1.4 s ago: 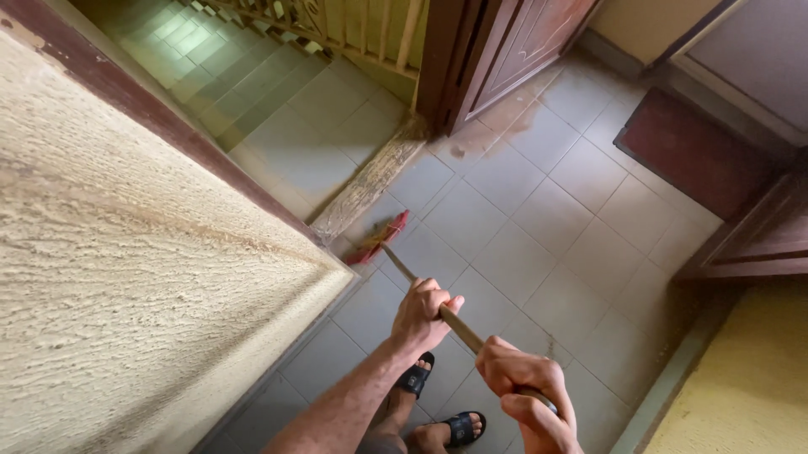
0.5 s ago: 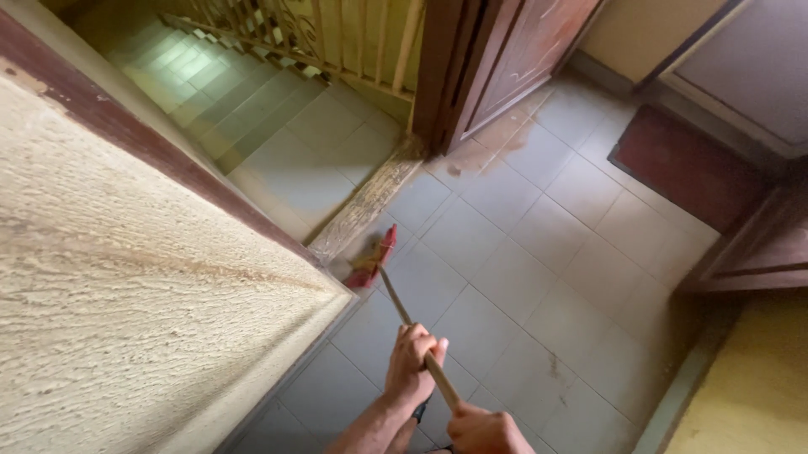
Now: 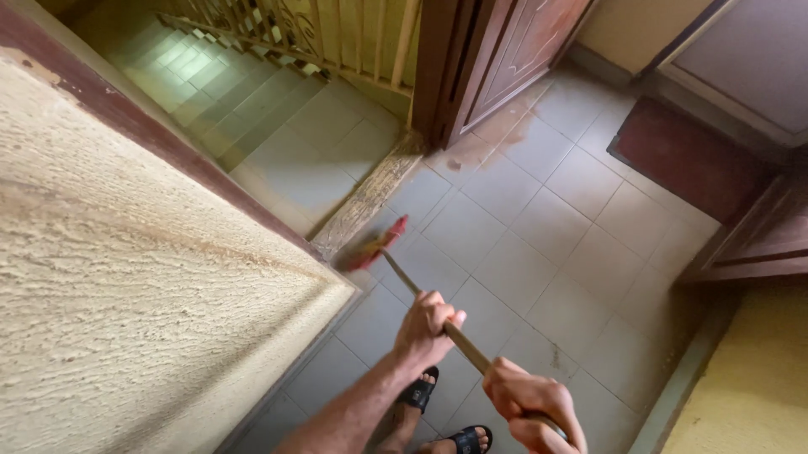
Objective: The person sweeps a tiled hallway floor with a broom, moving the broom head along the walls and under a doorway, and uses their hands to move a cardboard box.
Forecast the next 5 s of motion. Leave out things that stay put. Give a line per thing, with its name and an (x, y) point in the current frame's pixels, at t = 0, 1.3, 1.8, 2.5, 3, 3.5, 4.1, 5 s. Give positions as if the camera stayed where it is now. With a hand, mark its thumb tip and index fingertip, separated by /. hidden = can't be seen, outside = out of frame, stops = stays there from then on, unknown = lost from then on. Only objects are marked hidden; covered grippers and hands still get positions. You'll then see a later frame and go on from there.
broom with red head and wooden handle: (399, 271) (415, 283) (425, 317) outside outside outside outside (455, 388)
left hand: (463, 314)/(447, 328) (478, 280)/(465, 288) (478, 332)/(465, 336) (556, 435)/(535, 441) (474, 441)/(462, 445) outside outside (467, 394)/(456, 393)
right hand: (518, 417)/(530, 411) (542, 295)/(558, 330) (516, 383)/(528, 414) outside outside outside outside outside

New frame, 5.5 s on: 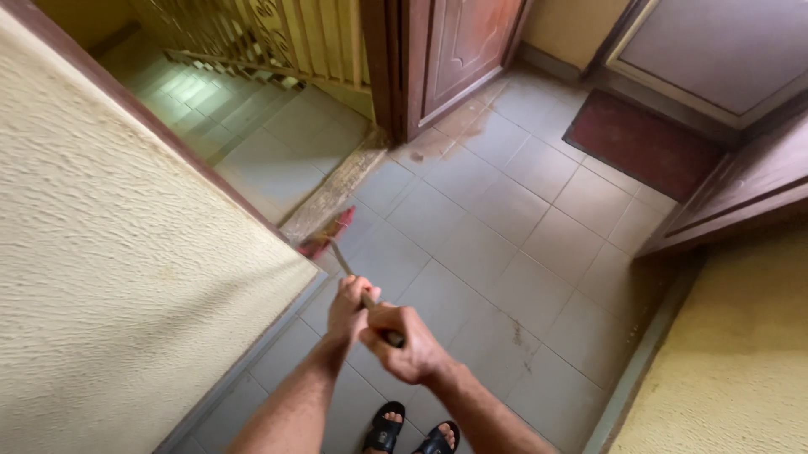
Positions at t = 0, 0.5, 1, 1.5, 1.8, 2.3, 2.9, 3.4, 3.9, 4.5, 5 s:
broom with red head and wooden handle: (340, 257) (397, 279) (335, 245) (334, 258) (413, 293) (511, 353) (538, 261) (604, 331) outside (662, 413) (658, 438)
left hand: (378, 289)/(368, 290) (451, 291)/(442, 291) (398, 260)/(386, 262) (394, 281)/(383, 282) (488, 311)/(474, 315) (600, 381)/(591, 373) (580, 304)/(571, 298) (635, 399)/(639, 383) outside outside outside
right hand: (368, 337)/(389, 344) (451, 296)/(468, 323) (400, 268)/(397, 301) (390, 314)/(394, 322) (521, 342)/(520, 352) (711, 392)/(727, 442) (597, 307)/(585, 322) (707, 433)/outside outside outside outside

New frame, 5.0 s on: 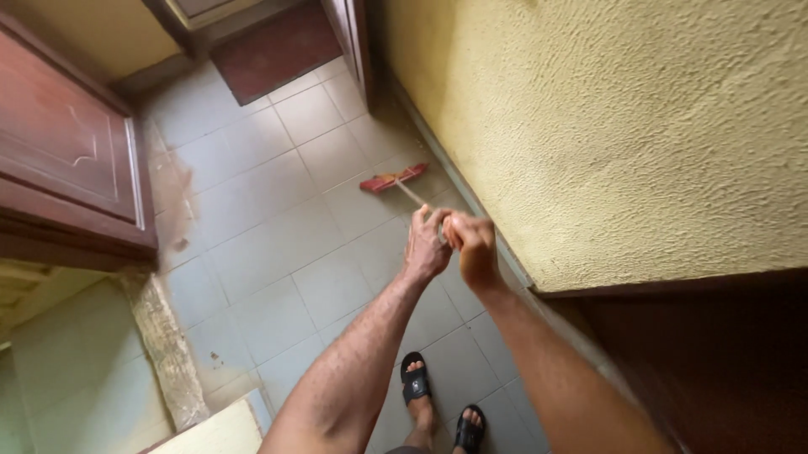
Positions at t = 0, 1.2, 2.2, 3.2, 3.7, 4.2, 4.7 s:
broom with red head and wooden handle: (409, 193) (374, 250) (450, 323) outside outside outside outside
left hand: (455, 231)/(450, 212) (435, 262)/(426, 254) (515, 360)/(509, 352) outside outside outside outside
right hand: (457, 220)/(460, 244) (442, 277)/(435, 300) (535, 382)/(541, 408) outside outside outside outside

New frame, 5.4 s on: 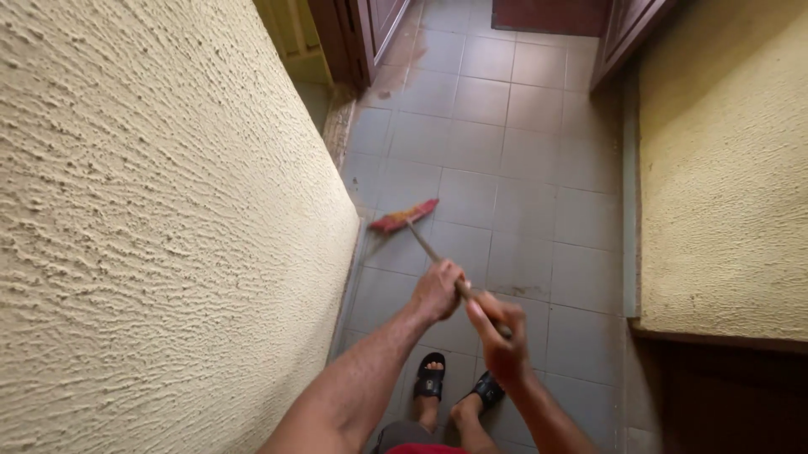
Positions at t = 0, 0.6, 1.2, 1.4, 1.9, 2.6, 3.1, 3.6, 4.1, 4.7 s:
broom with red head and wooden handle: (422, 241) (422, 296) (384, 252) (380, 264) (369, 308) (383, 308) (415, 367) (387, 258) (391, 282) (359, 356)
left hand: (468, 283)/(459, 284) (487, 307)/(471, 315) (443, 253)/(435, 257) (443, 263)/(433, 267) (443, 257)/(431, 271) (445, 302)/(439, 299) (499, 317)/(490, 317) (454, 270)/(443, 245) (454, 292)/(447, 272) (435, 299)/(433, 304)
right hand: (473, 311)/(480, 313) (547, 306)/(549, 353) (417, 245)/(429, 279) (420, 260)/(434, 289) (418, 249)/(427, 281) (439, 314)/(455, 336) (496, 311)/(510, 345) (447, 253)/(460, 281) (463, 283)/(473, 305) (424, 289)/(443, 328)

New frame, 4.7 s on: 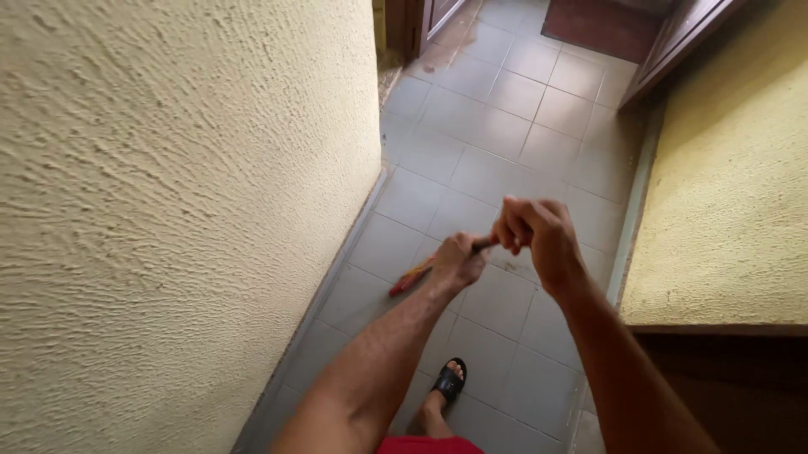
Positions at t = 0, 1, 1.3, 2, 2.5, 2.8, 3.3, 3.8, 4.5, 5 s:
broom with red head and wooden handle: (419, 271) (484, 279) (470, 285) (331, 282) (438, 285) (504, 278) (504, 241) (445, 235) (589, 299) (635, 296)
left hand: (488, 243)/(483, 249) (565, 286)/(553, 287) (554, 288)/(542, 291) (410, 269)/(397, 288) (517, 277)/(506, 292) (585, 277)/(569, 289) (576, 244)/(569, 251) (500, 258)/(489, 263) (666, 321)/(650, 331) (685, 348)/(687, 346)
right hand: (515, 202)/(526, 239) (613, 253)/(629, 290) (599, 247)/(618, 298) (425, 264)/(437, 296) (560, 268)/(576, 299) (647, 263)/(663, 297) (660, 209)/(675, 248) (544, 265)/(546, 291) (779, 316)/(805, 358) outside

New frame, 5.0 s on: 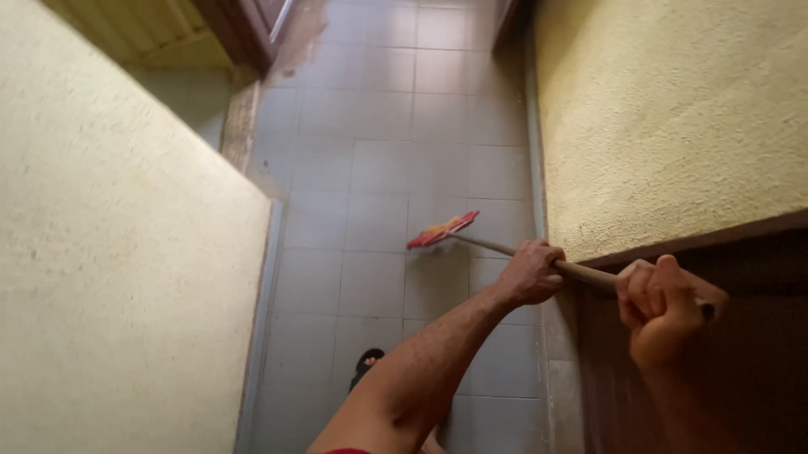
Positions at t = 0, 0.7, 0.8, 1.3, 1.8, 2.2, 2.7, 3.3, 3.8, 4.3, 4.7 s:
broom with red head and wooden handle: (484, 243) (464, 238) (457, 241) (438, 307) (436, 436) (425, 434) (416, 403) (395, 403) (339, 213) (252, 62) (272, 85)
left hand: (557, 272)/(561, 268) (519, 303)/(517, 283) (504, 311)/(502, 290) (461, 390)/(460, 376) outside outside/(489, 441) (459, 445)/(460, 416) (477, 439)/(469, 420) (407, 242)/(402, 217) (297, 199)/(293, 183) (287, 210)/(286, 204)
right hand: (668, 257)/(666, 310) (525, 298)/(515, 329) (509, 303)/(500, 336) (459, 415)/(454, 438) outside outside outside outside (397, 216)/(399, 268) (292, 30)/(297, 73) (301, 79)/(298, 99)

